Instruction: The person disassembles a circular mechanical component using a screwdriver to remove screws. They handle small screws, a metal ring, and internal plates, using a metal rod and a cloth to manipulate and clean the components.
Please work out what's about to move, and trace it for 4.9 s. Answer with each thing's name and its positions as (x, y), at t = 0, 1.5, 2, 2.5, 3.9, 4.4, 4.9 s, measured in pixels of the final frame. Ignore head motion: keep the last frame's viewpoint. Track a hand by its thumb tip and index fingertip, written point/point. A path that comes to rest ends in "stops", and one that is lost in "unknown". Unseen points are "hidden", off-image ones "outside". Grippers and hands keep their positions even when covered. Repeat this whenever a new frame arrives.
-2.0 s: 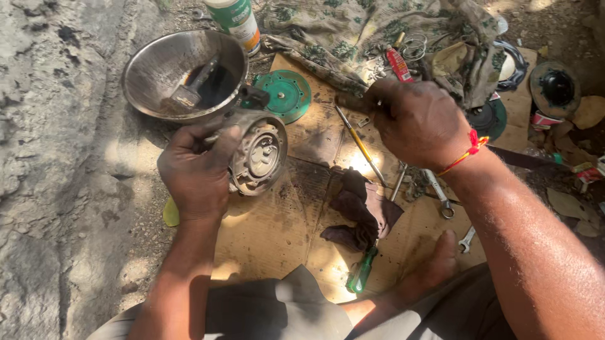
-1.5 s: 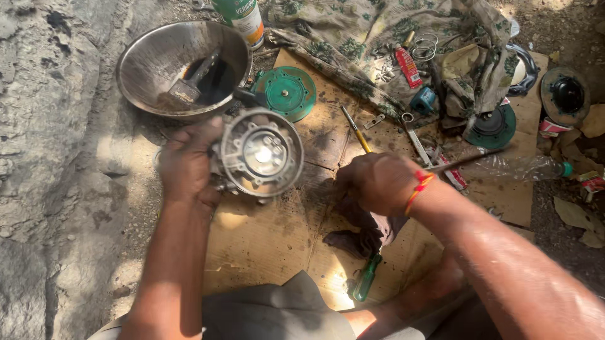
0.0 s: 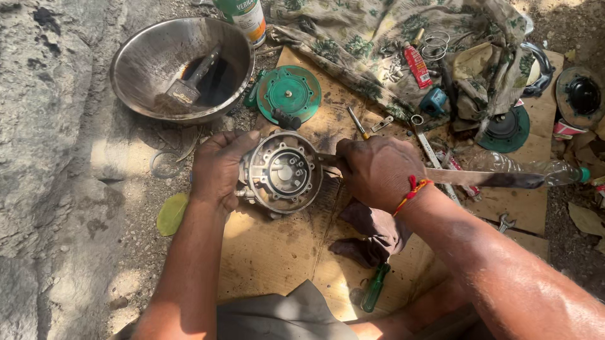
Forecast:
round metal housing: (283, 173) (313, 177) (299, 169) (304, 171) (293, 175) (285, 170) (283, 172)
long flat steel blade: (454, 177) (454, 169) (452, 180) (441, 190) (413, 261) (472, 193) (468, 200)
left hand: (254, 135)/(250, 138) (324, 150)/(309, 130) (283, 136)/(278, 125) (295, 136)/(284, 123) (277, 150)/(267, 136) (268, 144)/(253, 134) (260, 142)/(249, 136)
right hand: (338, 161)/(347, 160) (348, 176)/(344, 165) (335, 160)/(340, 157) (342, 187)/(331, 173) (326, 194)/(316, 199) (352, 176)/(349, 167) (349, 183)/(344, 157)

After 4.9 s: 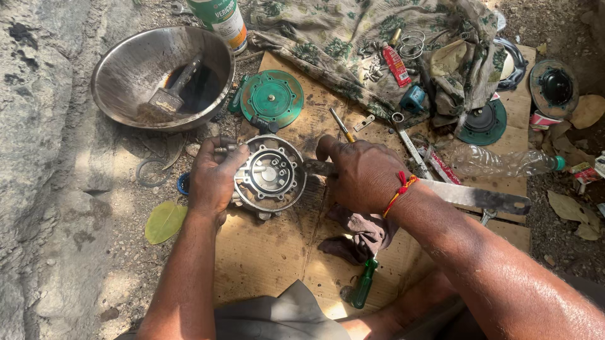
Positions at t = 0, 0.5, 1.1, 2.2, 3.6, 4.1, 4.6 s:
round metal housing: (268, 175) (270, 175) (280, 173) (268, 176) (266, 179) (268, 178) (272, 178)
long flat steel blade: (449, 194) (431, 181) (422, 196) (478, 158) (437, 169) (422, 168) (387, 214)
left hand: (244, 147)/(234, 141) (248, 146)/(238, 143) (263, 144)/(247, 138) (242, 151)/(236, 144) (246, 147)/(240, 142) (249, 148)/(242, 141) (256, 147)/(249, 142)
right hand: (332, 182)/(327, 157) (322, 182)/(312, 168) (311, 187)/(319, 183) (349, 191)/(342, 182) (328, 204)/(312, 194) (314, 195)/(300, 190) (292, 208)/(288, 207)

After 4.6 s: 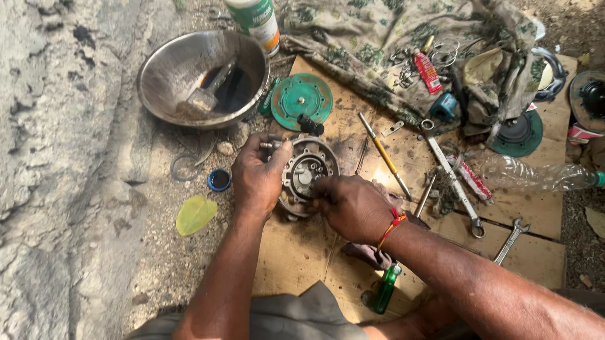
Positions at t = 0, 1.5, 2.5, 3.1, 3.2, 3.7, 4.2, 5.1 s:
round metal housing: (306, 176) (294, 184) (296, 165) (296, 165) (296, 165) (296, 165) (317, 179) (304, 184)
long flat steel blade: (416, 220) (471, 189) (531, 167) (487, 237) (523, 246) (386, 132) (359, 143) (410, 176)
maroon rag: (367, 254) (367, 254) (392, 227) (316, 191) (322, 185) (411, 242) stops
left hand: (290, 146)/(282, 141) (248, 148)/(256, 147) (380, 237)/(380, 213) (325, 181)/(325, 179) (321, 177)/(322, 167) (369, 219)/(335, 164) (326, 218)/(286, 172) (335, 221)/(288, 170)
right hand: (320, 208)/(316, 206) (341, 183)/(341, 164) (393, 166)/(389, 150) (333, 215)/(324, 181) (340, 216)/(332, 189) (398, 148)/(404, 127) (364, 146)/(370, 143) (325, 161)/(317, 146)

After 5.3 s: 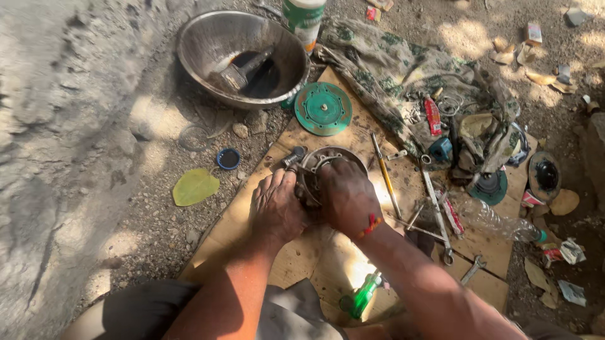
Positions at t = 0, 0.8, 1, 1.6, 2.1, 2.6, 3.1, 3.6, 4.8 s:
round metal housing: (323, 168) (314, 179) (329, 168) (333, 180) (337, 178) (326, 175) (328, 176) (328, 174) (314, 175)
long flat steel blade: (411, 227) (424, 206) (419, 223) (432, 217) (407, 201) (383, 186) (360, 171) (416, 217) (420, 207)
left hand: (325, 205)/(291, 157) (333, 222)/(295, 160) (331, 214)/(295, 161) (338, 222)/(295, 160) (336, 217)/(297, 158) (326, 212)/(291, 159) (323, 213)/(287, 162) (331, 214)/(291, 159) (337, 216)/(295, 159)
right hand: (327, 182)/(322, 170) (331, 166)/(330, 154) (335, 204)/(334, 194) (354, 161)/(355, 158) (366, 198)/(353, 190) (342, 200)/(339, 196) (350, 191)/(347, 189) (332, 204)/(328, 199) (323, 172)/(324, 172)

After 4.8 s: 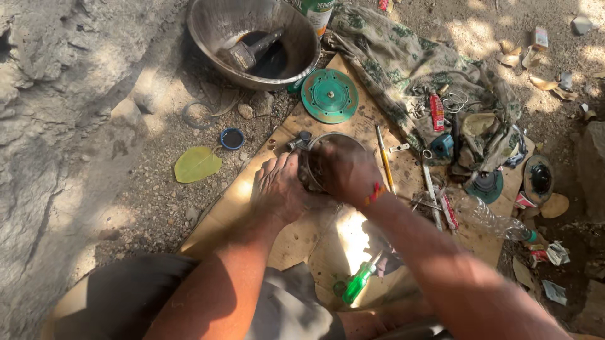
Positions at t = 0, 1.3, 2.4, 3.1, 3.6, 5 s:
round metal housing: (317, 162) (334, 163) (340, 163) (340, 169) (337, 163) (345, 162)
long flat steel blade: (416, 202) (366, 130) (373, 181) (358, 148) hidden (419, 234)
left hand: (334, 206)/(296, 147) (334, 206)/(295, 142) (333, 211)/(298, 146) (334, 212)/(299, 148) (334, 207)/(298, 147) (316, 193)/(301, 143)
right hand: (323, 161)/(324, 162) (373, 141)/(364, 134) (389, 189)/(367, 173) (375, 162)/(369, 152) (361, 186)/(351, 173) (334, 198)/(327, 184)

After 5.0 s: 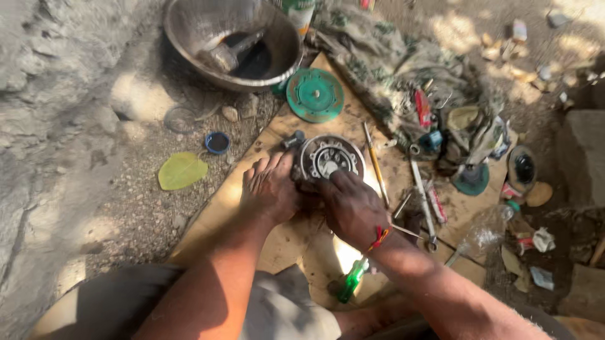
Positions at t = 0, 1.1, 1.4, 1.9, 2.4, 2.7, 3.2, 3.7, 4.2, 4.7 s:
round metal housing: (330, 162) (335, 158) (323, 167) (323, 168) (322, 152) (309, 181) (328, 168) (317, 165) (326, 164) (328, 174)
long flat steel blade: (402, 229) (388, 164) (385, 150) (434, 205) stops
maroon rag: (389, 240) (389, 240) (389, 240) (421, 229) (344, 178) (309, 155) (383, 191) (326, 158) (347, 189) (371, 244)
left hand: (303, 195)/(286, 145) (314, 203)/(286, 151) (317, 208)/(282, 153) (322, 212)/(283, 154) (291, 192)/(289, 165) (310, 206)/(286, 159) (325, 209)/(285, 154) (319, 204)/(287, 152) (325, 204)/(292, 148) (318, 179)/(305, 156)
right hand: (320, 198)/(312, 185) (301, 174)/(306, 165) (391, 158)/(389, 146) (414, 213)/(419, 214) (296, 200)/(290, 174) (289, 153)/(282, 127) (373, 162)/(375, 169) (325, 174)/(325, 140) (343, 195)/(336, 184) (347, 198)/(343, 190)

